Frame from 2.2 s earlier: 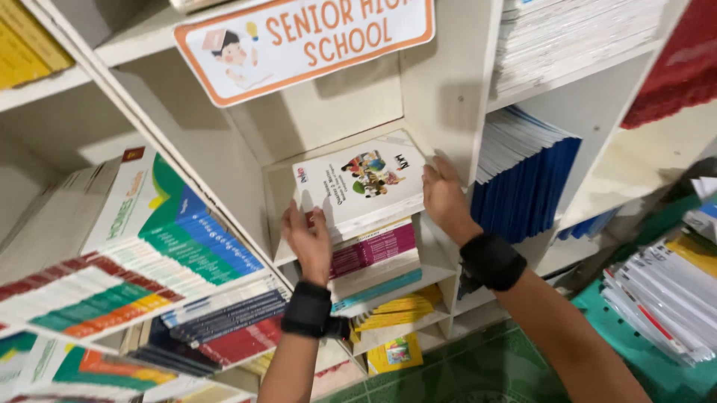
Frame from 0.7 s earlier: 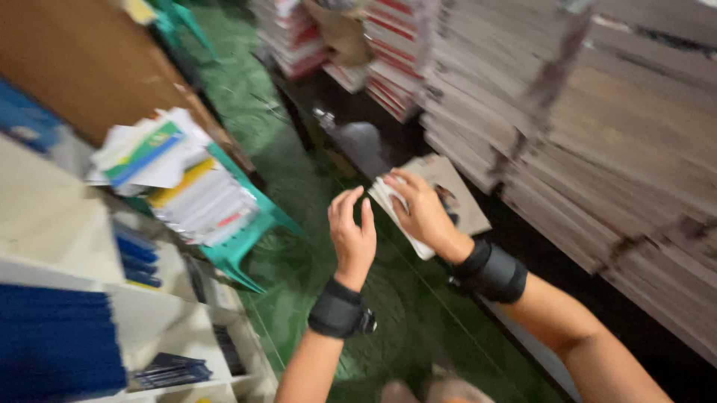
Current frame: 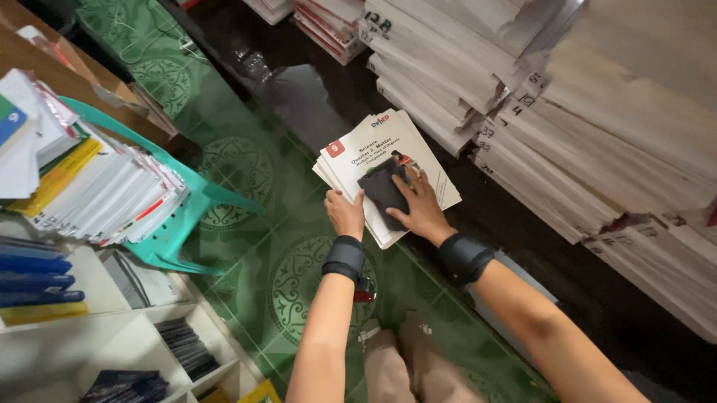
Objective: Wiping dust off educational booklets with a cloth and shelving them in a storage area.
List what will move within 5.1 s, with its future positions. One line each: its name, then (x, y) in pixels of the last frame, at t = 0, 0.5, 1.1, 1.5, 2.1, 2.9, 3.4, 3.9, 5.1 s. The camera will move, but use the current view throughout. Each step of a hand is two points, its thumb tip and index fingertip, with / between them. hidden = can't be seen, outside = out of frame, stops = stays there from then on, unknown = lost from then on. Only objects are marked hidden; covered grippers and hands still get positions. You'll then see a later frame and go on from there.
dark gray cloth: (384, 193) (409, 179) (361, 192) (366, 130) (340, 53) (343, 89) (298, 175) (215, 214) (275, 231)
white Science 9 booklet: (389, 176) (389, 179) (374, 163) (335, 174) (319, 175) (305, 160) (246, 144) (257, 138) (188, 159)
left hand: (362, 191)/(338, 191) (362, 196)/(350, 200) (334, 200)/(334, 191) (288, 235)/(286, 213) (258, 242)/(257, 218) (240, 240)/(239, 211) (192, 235)/(199, 210) (214, 227)/(215, 203) (179, 230)/(174, 203)
right hand: (388, 211)/(395, 175) (418, 202)/(421, 175) (361, 224)/(362, 189) (361, 150)/(372, 105) (346, 101)/(344, 35) (347, 124)/(349, 65) (322, 210)/(306, 171) (269, 237)/(235, 202) (304, 285)/(287, 237)

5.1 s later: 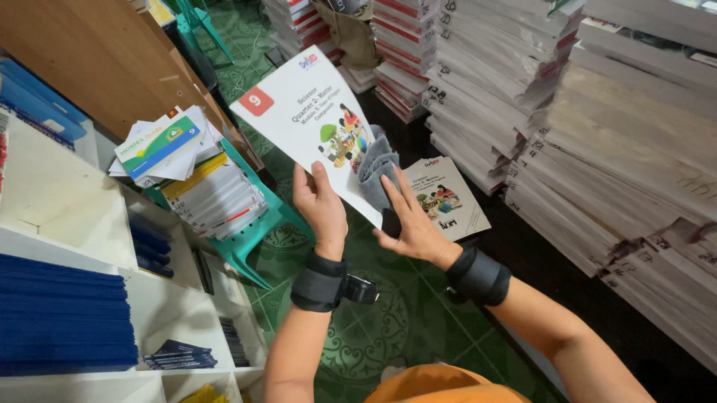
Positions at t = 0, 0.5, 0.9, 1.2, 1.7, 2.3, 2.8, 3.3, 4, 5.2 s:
dark gray cloth: (378, 170) (397, 144) (442, 112) (424, 115) (365, 87) (402, 92) (353, 84) (316, 127) (308, 152) (410, 147)
white Science 9 booklet: (317, 132) (342, 159) (354, 161) (334, 145) (367, 146) (344, 146) (350, 147) (329, 143) (321, 145) (331, 168)
left hand: (316, 163)/(313, 149) (311, 159)/(265, 150) (300, 176)/(299, 166) (284, 178)/(287, 164) (324, 172)/(332, 162) (297, 178)/(313, 172) (302, 185)/(314, 181) (287, 182)/(301, 197) (285, 188)/(304, 199) (291, 194)/(292, 185)
right hand: (380, 226)/(383, 177) (420, 171)/(417, 141) (429, 130)/(437, 101) (414, 127)/(439, 96) (367, 133)/(374, 94) (399, 118)/(406, 85) (364, 123)/(360, 85) (336, 166)/(329, 128) (327, 191)/(322, 151) (385, 140)/(390, 118)

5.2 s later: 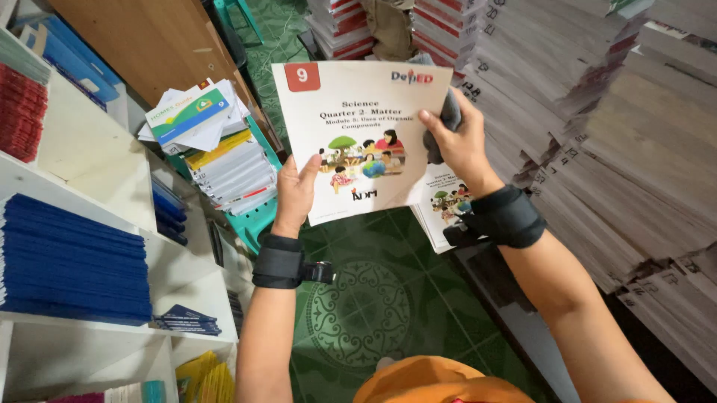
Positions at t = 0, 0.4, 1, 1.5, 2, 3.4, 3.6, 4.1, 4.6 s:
dark gray cloth: (444, 123) (410, 144) (398, 40) (411, 47) (388, 111) (387, 98) (401, 107) (453, 175) (461, 187)
white Science 9 booklet: (361, 137) (327, 124) (378, 136) (359, 132) (363, 114) (357, 110) (342, 106) (357, 118) (390, 136)
left hand: (317, 158)/(319, 150) (298, 160)/(297, 149) (340, 163)/(340, 153) (332, 166)/(335, 157) (329, 155)/(337, 145) (325, 149)/(337, 143) (321, 151)/(330, 142) (341, 160)/(347, 152) (373, 165)/(374, 158)
right hand: (420, 113)/(427, 92) (394, 152)/(408, 128) (392, 74)/(409, 33) (397, 89)/(408, 48) (389, 156)/(389, 118) (384, 141)/(387, 105) (401, 143)/(406, 112) (448, 202)/(453, 176) (438, 212)/(446, 188)

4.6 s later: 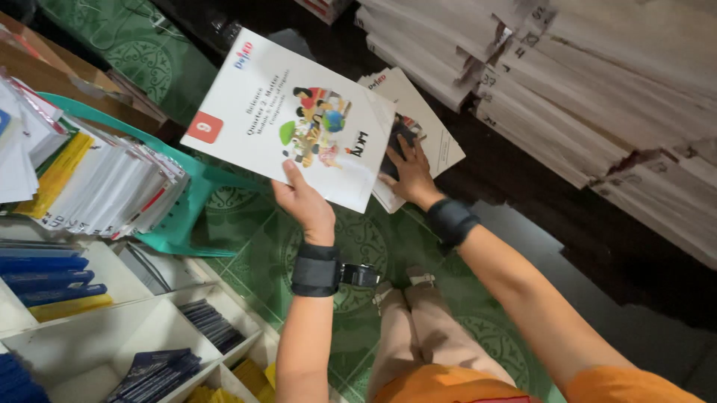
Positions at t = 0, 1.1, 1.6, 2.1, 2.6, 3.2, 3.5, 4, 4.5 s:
dark gray cloth: (400, 143) hidden (420, 159) stops
white Science 9 booklet: (294, 119) (241, 223) outside outside outside outside outside outside outside
left hand: (287, 165)/(286, 152) (161, 311)/(159, 281) outside outside outside outside outside outside outside
right hand: (384, 178)/(384, 147) (328, 179)/(305, 150) (233, 324)/(196, 302) outside outside outside outside outside outside

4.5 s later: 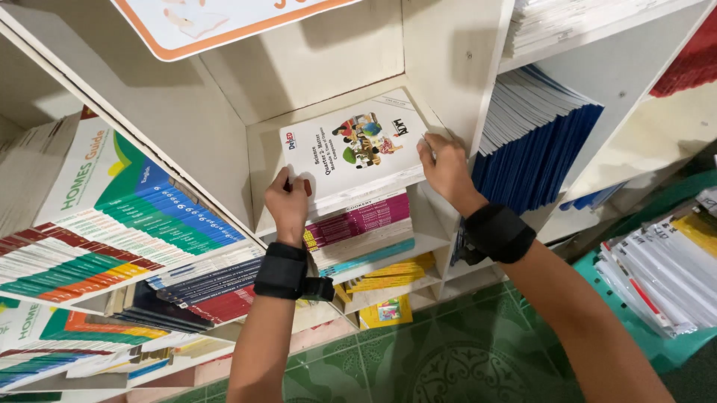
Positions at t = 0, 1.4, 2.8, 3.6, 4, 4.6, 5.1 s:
left hand: (296, 178)/(288, 168) (298, 198)/(285, 187) outside outside outside outside outside
right hand: (421, 145)/(426, 136) (429, 163)/(435, 147) outside outside outside outside outside

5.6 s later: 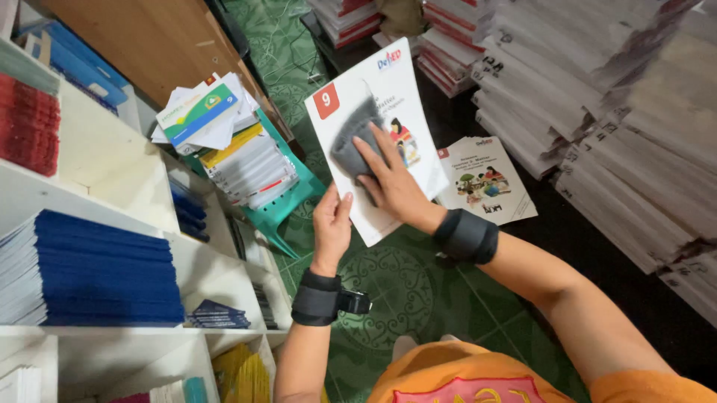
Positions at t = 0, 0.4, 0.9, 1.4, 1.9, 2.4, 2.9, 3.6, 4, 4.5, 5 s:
dark gray cloth: (357, 140) (420, 89) (383, 140) (337, 133) (386, 76) (385, 129) (338, 179) (424, 124) (419, 96) (428, 140) (399, 80)
white Science 9 booklet: (376, 140) (402, 179) (365, 146) (368, 141) (379, 166) (348, 143) (317, 119) (355, 167) (343, 155) (329, 145) (357, 149)
left hand: (350, 196)/(348, 179) (369, 216)/(367, 196) (342, 203)/(340, 182) (339, 201)/(335, 181) (348, 211)/(343, 190) (328, 201)/(322, 180) (318, 183)/(309, 162) (299, 181)/(261, 157) (290, 184)/(281, 166) (271, 184)/(272, 171) (311, 180)/(321, 170)
right hand: (362, 179)/(356, 140) (412, 122)/(426, 79) (387, 176)/(385, 137) (349, 173)/(342, 133) (382, 115)/(389, 69) (385, 158)/(385, 122) (349, 242)/(341, 173) (422, 150)/(421, 138) (408, 119)/(408, 101) (404, 143)/(412, 133) (380, 112)/(406, 65)

